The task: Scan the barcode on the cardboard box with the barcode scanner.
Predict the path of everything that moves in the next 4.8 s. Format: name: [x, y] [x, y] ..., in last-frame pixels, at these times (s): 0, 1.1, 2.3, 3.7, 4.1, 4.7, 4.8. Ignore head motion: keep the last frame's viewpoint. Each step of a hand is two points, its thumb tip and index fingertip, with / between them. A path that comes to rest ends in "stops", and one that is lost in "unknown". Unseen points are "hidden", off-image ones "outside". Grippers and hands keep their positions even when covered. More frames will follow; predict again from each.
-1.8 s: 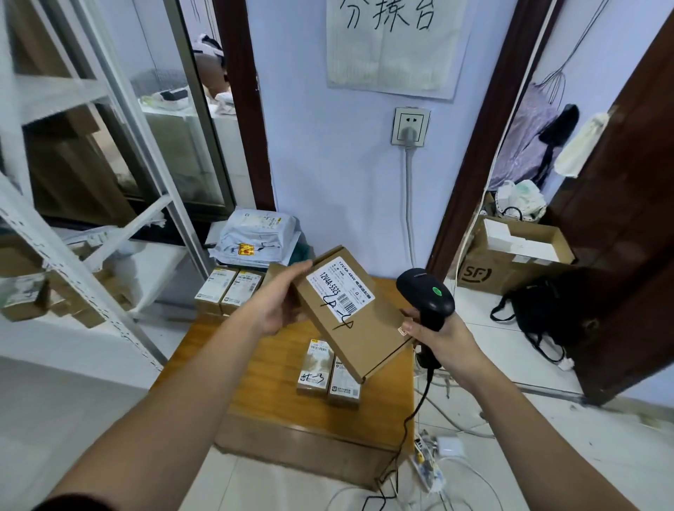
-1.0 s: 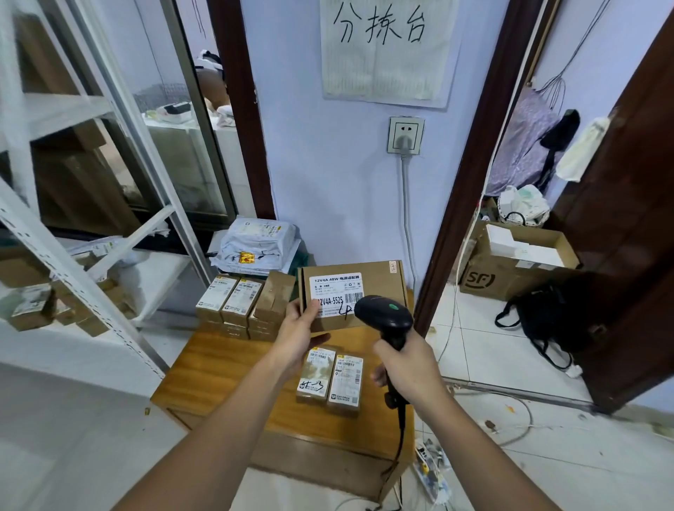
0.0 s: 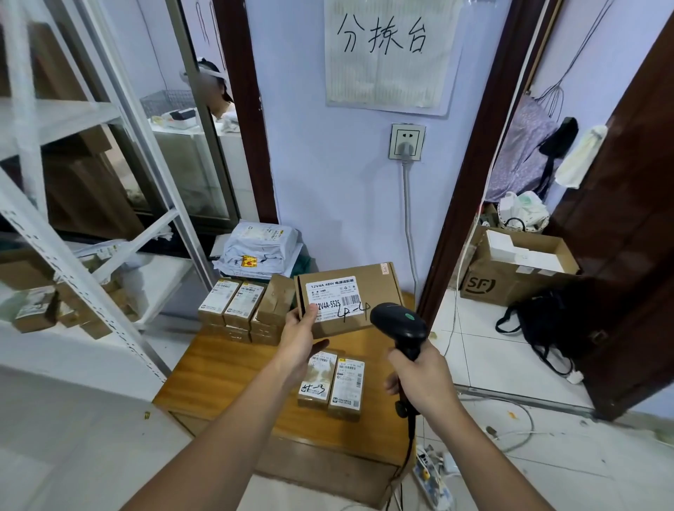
black barcode scanner: [405, 337] [387, 369] [305, 289] [235, 303] [233, 298] [330, 339] [349, 350]
flat cardboard box with barcode label: [349, 299] [325, 350] [259, 297] [230, 294] [227, 291] stops
left hand: [313, 307]/[311, 306] [287, 349]/[288, 356] [226, 306]/[229, 304] [200, 284]/[202, 294] [194, 280]/[190, 278] [270, 319]/[276, 316] [286, 329]/[290, 328]
right hand: [389, 352]/[393, 348] [370, 374]/[373, 375] [294, 301]/[294, 298] [222, 310]/[231, 302] [222, 307]/[223, 304] [317, 347]/[318, 344] [336, 357]/[338, 355]

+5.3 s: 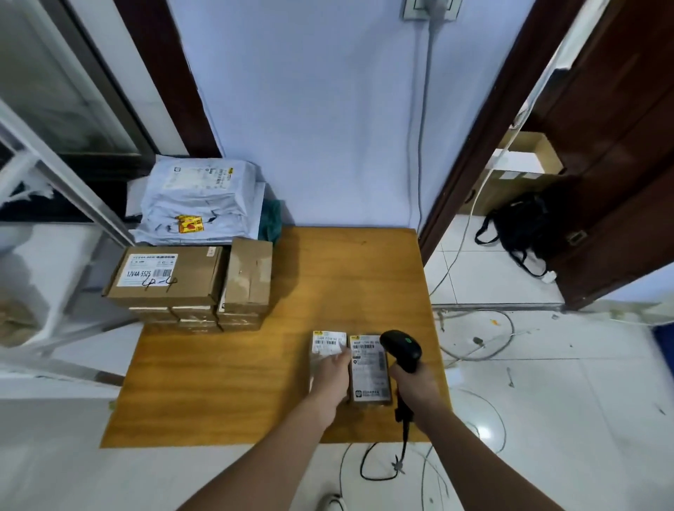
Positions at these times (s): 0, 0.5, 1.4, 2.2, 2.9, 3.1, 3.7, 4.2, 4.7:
black barcode scanner: [404, 360] [417, 340] [173, 261] [141, 253] [143, 253] [176, 263] [382, 346] [408, 347] [355, 366]
small box with white label: [369, 369] [380, 346] [169, 257] [154, 259] [150, 263] [137, 261] stops
left hand: [349, 345]/[360, 363] [375, 353]/[373, 333] [124, 263]/[116, 249] [111, 265]/[113, 253] [98, 267]/[100, 258] [75, 260]/[76, 244] [244, 329]/[247, 308] [301, 377]/[296, 364] [319, 369]/[303, 364]
right hand: [396, 373]/[392, 374] [402, 353]/[400, 346] [150, 277]/[157, 272] [120, 270]/[127, 259] [123, 270]/[127, 262] [149, 279]/[161, 271] [354, 357]/[359, 345] [389, 367]/[392, 368] [343, 382]/[346, 382]

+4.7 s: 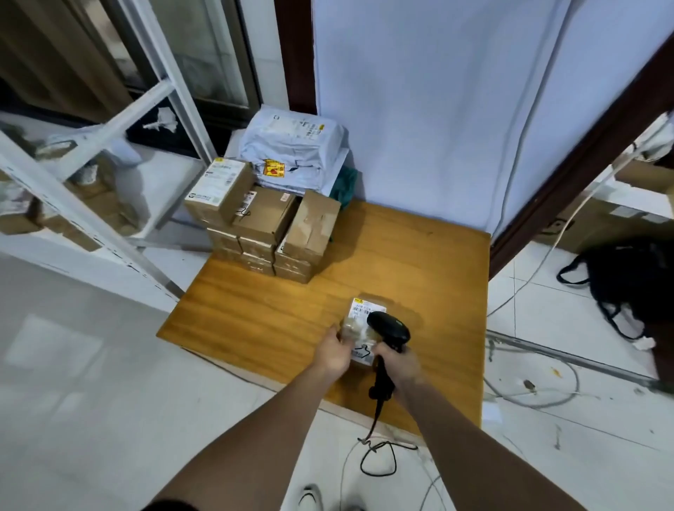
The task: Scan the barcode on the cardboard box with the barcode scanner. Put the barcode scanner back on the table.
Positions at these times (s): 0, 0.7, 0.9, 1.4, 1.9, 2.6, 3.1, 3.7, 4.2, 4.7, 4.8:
black barcode scanner: [389, 340] [352, 280] [286, 255] [185, 250] [244, 189] [263, 181] [272, 197] [279, 191] [397, 221] [496, 220] [505, 210]
small box with handwritten label: [363, 331] [300, 266] [242, 241] [175, 227] [219, 179] [248, 180] [254, 191] stops
left hand: [353, 331]/[338, 324] [284, 279]/[260, 261] [201, 247]/[188, 233] [118, 237]/[126, 217] [180, 182]/[183, 162] [223, 190]/[230, 170] [224, 204]/[235, 181] [216, 182]/[234, 152] [280, 215]/[306, 158] [364, 212]/[374, 154] [380, 203]/[387, 148]
right hand: [373, 351]/[375, 352] [317, 298]/[330, 289] [245, 276]/[262, 265] [147, 259]/[167, 257] [213, 198]/[238, 192] [240, 185]/[252, 190] [255, 212]/[259, 209] [258, 206]/[264, 206] [363, 234]/[376, 228] [454, 250]/[466, 231] [466, 244]/[479, 221]

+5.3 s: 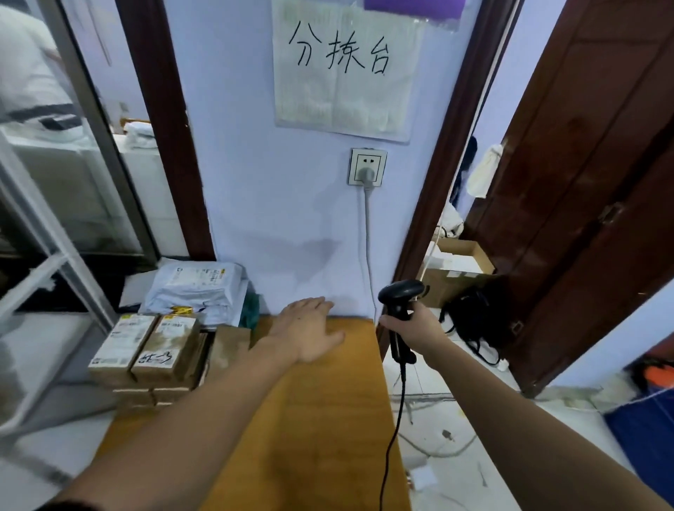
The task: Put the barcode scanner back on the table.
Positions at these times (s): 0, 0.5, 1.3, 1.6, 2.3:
black barcode scanner: [400, 307] [393, 302] [361, 327] stops
left hand: [346, 330]/[331, 298] [358, 338]/[340, 313] [329, 343]/[317, 324] [326, 347]/[315, 328] [328, 357]/[316, 338]
right hand: [380, 318]/[392, 310] [375, 306]/[386, 310] [347, 332]/[365, 333] [348, 334]/[363, 335] [359, 328]/[367, 334]

